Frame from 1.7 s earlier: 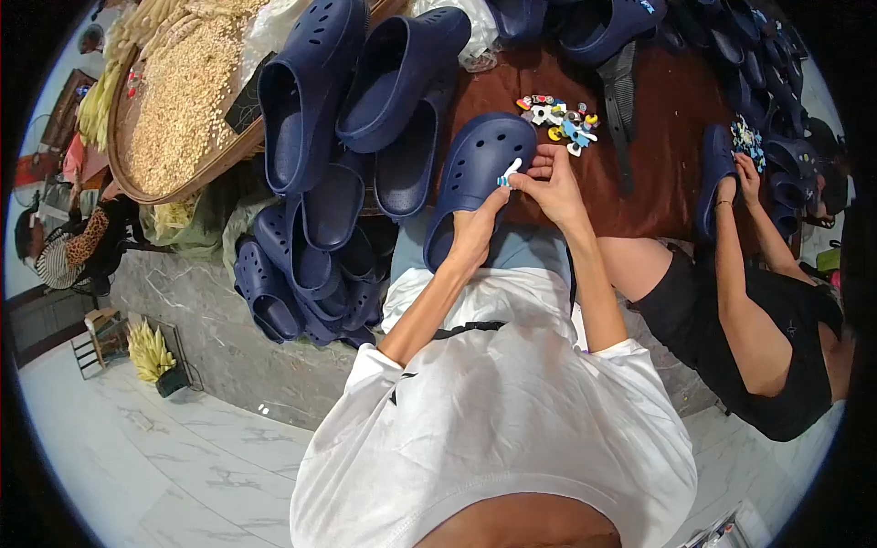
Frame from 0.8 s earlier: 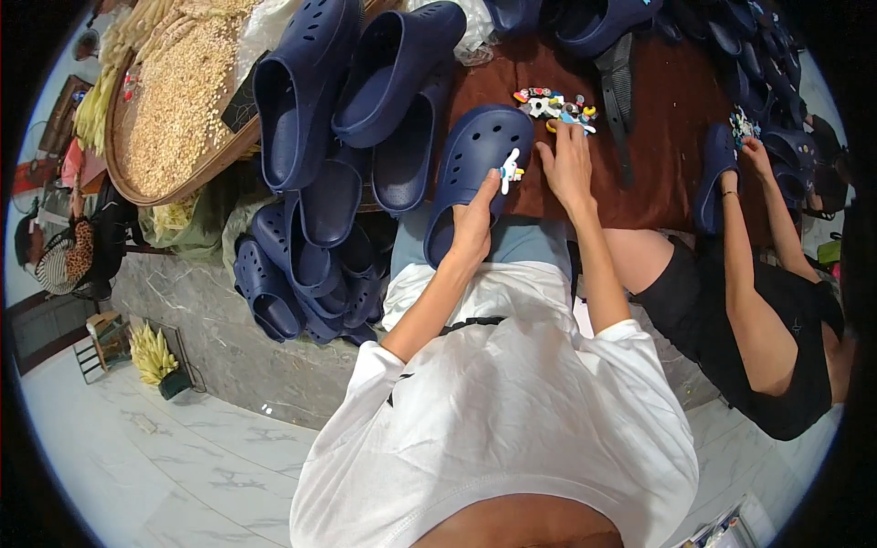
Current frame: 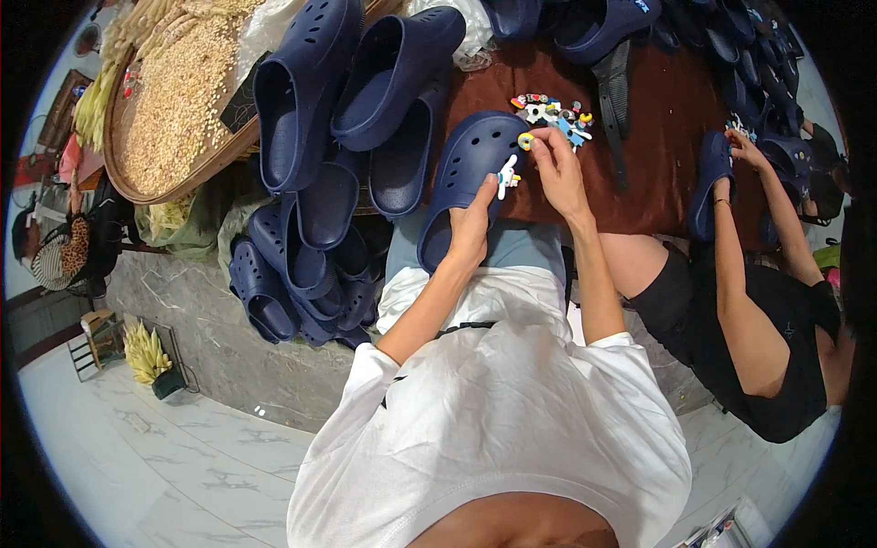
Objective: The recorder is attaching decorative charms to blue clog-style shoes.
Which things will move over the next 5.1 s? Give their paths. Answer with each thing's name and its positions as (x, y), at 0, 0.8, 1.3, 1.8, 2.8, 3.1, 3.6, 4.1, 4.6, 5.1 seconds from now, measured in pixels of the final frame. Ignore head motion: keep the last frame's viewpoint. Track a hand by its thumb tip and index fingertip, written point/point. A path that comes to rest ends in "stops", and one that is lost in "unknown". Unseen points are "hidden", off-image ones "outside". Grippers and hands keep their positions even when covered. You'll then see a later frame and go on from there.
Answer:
navy clog with Alice charms: (467, 178) (464, 178) (462, 183) (461, 182) (463, 182) (462, 178) (462, 182) (454, 193) (452, 201) (453, 201)
white cartoon charm: (507, 177) (507, 175) (502, 187) (500, 187) (502, 190) (500, 189) (502, 190) (509, 200) (512, 206) (513, 210)
yellow ring charm: (526, 141) (511, 143) (508, 155) (506, 155) (509, 155) (507, 155) (510, 158) (519, 170) hidden hidden
blue Alice banner charm: (570, 130) (570, 130) (570, 130) (570, 130) (570, 130) (570, 130) (560, 130) (505, 144) (488, 167) (488, 169)
left hand: (495, 177)/(479, 164) (494, 176)/(480, 163) (489, 188)/(478, 171) (489, 192)/(479, 172) (492, 193)/(479, 174) (469, 184)/(472, 175) (467, 186)/(466, 176) (481, 195)/(475, 179) (493, 205)/(481, 186) (493, 212)/(482, 190)
right hand: (534, 141)/(530, 140) (521, 143)/(517, 132) (512, 155)/(525, 129) (510, 157)/(513, 130) (498, 157)/(518, 123) (523, 150)/(525, 133) (558, 138)/(567, 124) (515, 148)/(517, 141) (499, 161)/(504, 140) (498, 166)/(501, 133)

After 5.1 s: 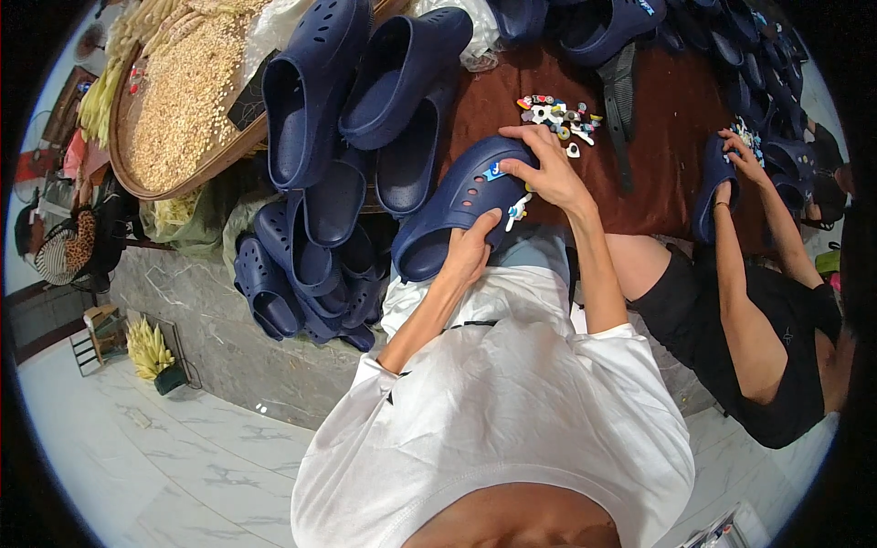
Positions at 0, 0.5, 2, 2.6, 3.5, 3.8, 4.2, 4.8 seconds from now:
blue Alice banner charm: (495, 170) (493, 176) (483, 169) (492, 172) (506, 173) (512, 166) (515, 170) hidden
white cartoon charm: hidden hidden hidden hidden (555, 117) (498, 166) (480, 189) (477, 191)
left hand: (499, 213)/(487, 191) (498, 218)/(488, 196) (484, 202)/(474, 182) (457, 195)/(472, 185) (458, 208)/(471, 195) (467, 203)/(480, 192) stops
right hand: (504, 168)/(507, 134) (503, 172)/(502, 140) (491, 167)/(496, 138) (503, 168)/(509, 148) (553, 120)/(558, 120) (512, 185)/(518, 180) (486, 220)/(489, 212) (487, 203)/(493, 188)

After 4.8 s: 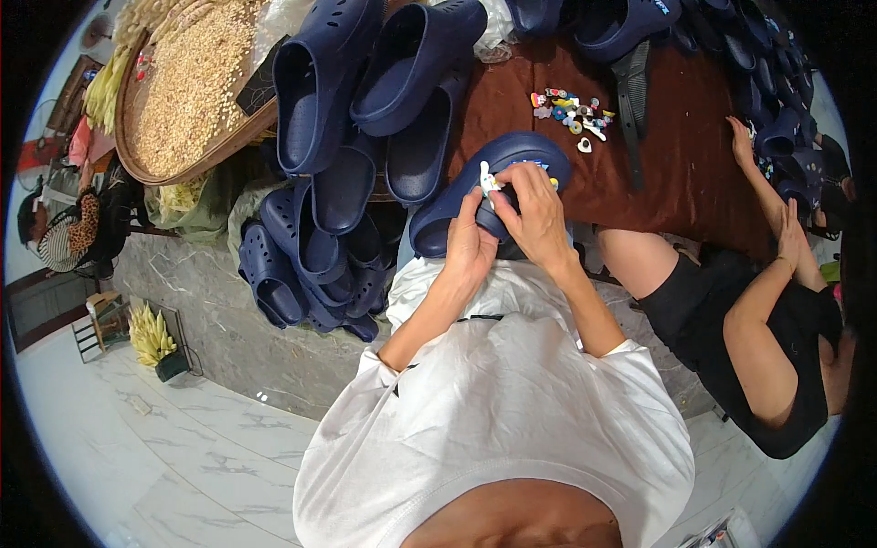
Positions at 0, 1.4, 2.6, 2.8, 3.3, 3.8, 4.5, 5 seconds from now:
navy clog with Alice charms: (474, 186) (477, 190) (502, 174) (505, 153) (523, 112) (542, 7) outside outside
white cartoon charm: hidden hidden (521, 185) (526, 162) (547, 108) outside hidden hidden
yellow ring charm: (554, 184) (552, 182) (531, 154) (531, 130) (544, 70) outside hidden hidden
blue Alice banner charm: hidden (527, 165) (499, 142) (497, 121) (509, 69) outside hidden hidden
white cartoon charm: (489, 181) (488, 183) (476, 164) (481, 145) (500, 99) outside outside outside
left hand: (475, 188)/(484, 184) (472, 185)/(489, 182) (464, 175)/(481, 166) (463, 158)/(482, 149) (476, 125)/(503, 121) (494, 155)/(498, 138) (499, 168)/(508, 144) (496, 168)/(504, 142)
right hand: (499, 194)/(505, 179) (494, 198)/(504, 175) (523, 197)/(543, 181) (508, 207)/(533, 179) (507, 204)/(530, 179) (546, 85)/(560, 69) outside (421, 51)/(456, 24)

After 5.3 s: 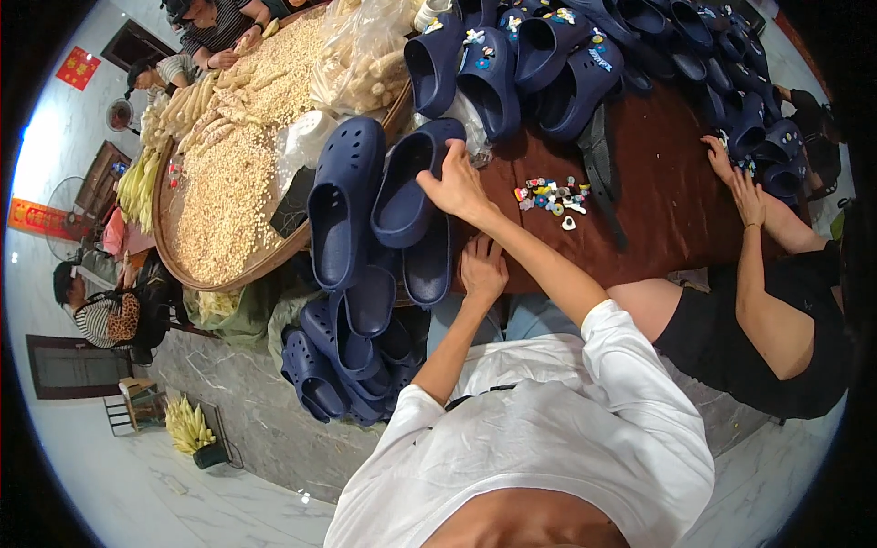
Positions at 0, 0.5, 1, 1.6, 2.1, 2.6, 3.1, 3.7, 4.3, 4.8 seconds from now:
navy clog: (414, 182) (482, 188) (519, 244) (501, 254) (503, 256) (492, 253) stops
navy clog: (370, 288) (370, 288) (356, 286) (362, 298) (346, 240) (345, 241) (346, 250) stops
left hand: (499, 258)/(499, 238) (497, 255)/(493, 236) (395, 308)/(365, 306) (353, 318)/(340, 296) (337, 269)/(332, 241) (346, 275)/(313, 255) (480, 317)/(481, 294) (511, 278)/(497, 256) (500, 246)/(502, 239) (490, 239)/(495, 228)
right hand: (422, 172)/(451, 141) (513, 187)/(521, 157) (551, 257)/(559, 223) (524, 270)/(531, 237) (524, 271)/(534, 240) (504, 278)/(525, 244) (532, 264)/(535, 245) (569, 213)/(575, 191) (575, 203)/(576, 179) (565, 213)/(563, 205)

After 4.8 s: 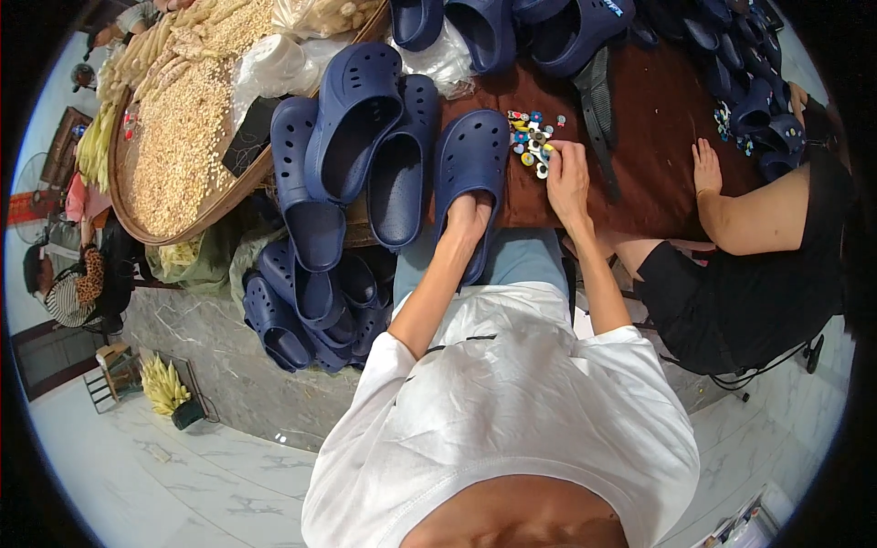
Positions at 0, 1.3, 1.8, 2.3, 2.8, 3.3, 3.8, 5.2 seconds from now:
navy clog: (470, 185) (462, 211) (461, 212) (461, 211) (462, 206) (467, 207) (464, 207) (459, 221)
round yellow charm: (528, 159) (528, 159) (528, 159) (528, 159) (528, 159) (529, 166) (499, 187) (505, 202)
left hand: (466, 175)/(473, 163) (496, 224)/(484, 213) (495, 219)/(485, 215) (491, 221)/(472, 210) (471, 216)/(463, 207) (476, 218)/(473, 209) (476, 217)/(479, 207) (486, 237)/(484, 226)
right hand: (554, 154)/(552, 145) (504, 212)/(499, 206) (504, 216)/(501, 207) (494, 214)/(495, 213) (528, 178)/(530, 170) (529, 174)/(536, 162) (500, 197)/(504, 183) (505, 204)/(511, 190)

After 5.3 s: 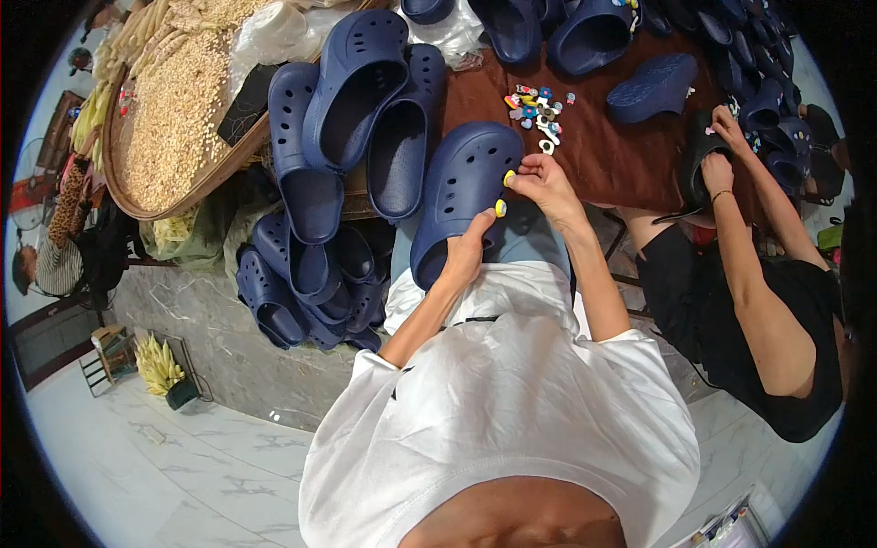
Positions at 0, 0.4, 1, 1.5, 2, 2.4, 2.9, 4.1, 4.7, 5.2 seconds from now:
navy clog: (462, 196) (460, 198) (461, 197) (461, 195) (462, 198) (460, 204) (455, 207) (452, 217) (458, 217) (460, 215)
round yellow charm: (500, 208) (496, 208) (493, 207) (488, 205) (492, 207) (496, 213) (502, 215) (499, 233) (499, 234) (497, 241)
round yellow charm: (510, 178) (506, 177) (502, 177) (498, 176) (505, 179) (509, 186) (515, 189) (513, 206) (516, 207) (519, 214)
white and pink charm: (547, 147) (547, 147) (547, 147) (547, 147) (547, 146) (529, 151) (505, 161) (510, 180) stops
left hand: (490, 212)/(487, 200) (488, 212)/(480, 197) (479, 208)/(476, 195) (475, 205)/(472, 194) (474, 204)/(471, 193) (484, 208)/(479, 197) (491, 213)/(487, 202) (492, 235)/(484, 223) (483, 246)/(481, 216) (486, 255)/(483, 229)
right hand: (509, 178)/(518, 161) (503, 178)/(512, 154) (502, 175)/(511, 151) (503, 175)/(509, 156) (540, 151)/(550, 143) (537, 148)/(532, 143) (511, 158)/(511, 151) (508, 180)/(506, 152) (512, 180)/(510, 149) (512, 182)/(515, 153)

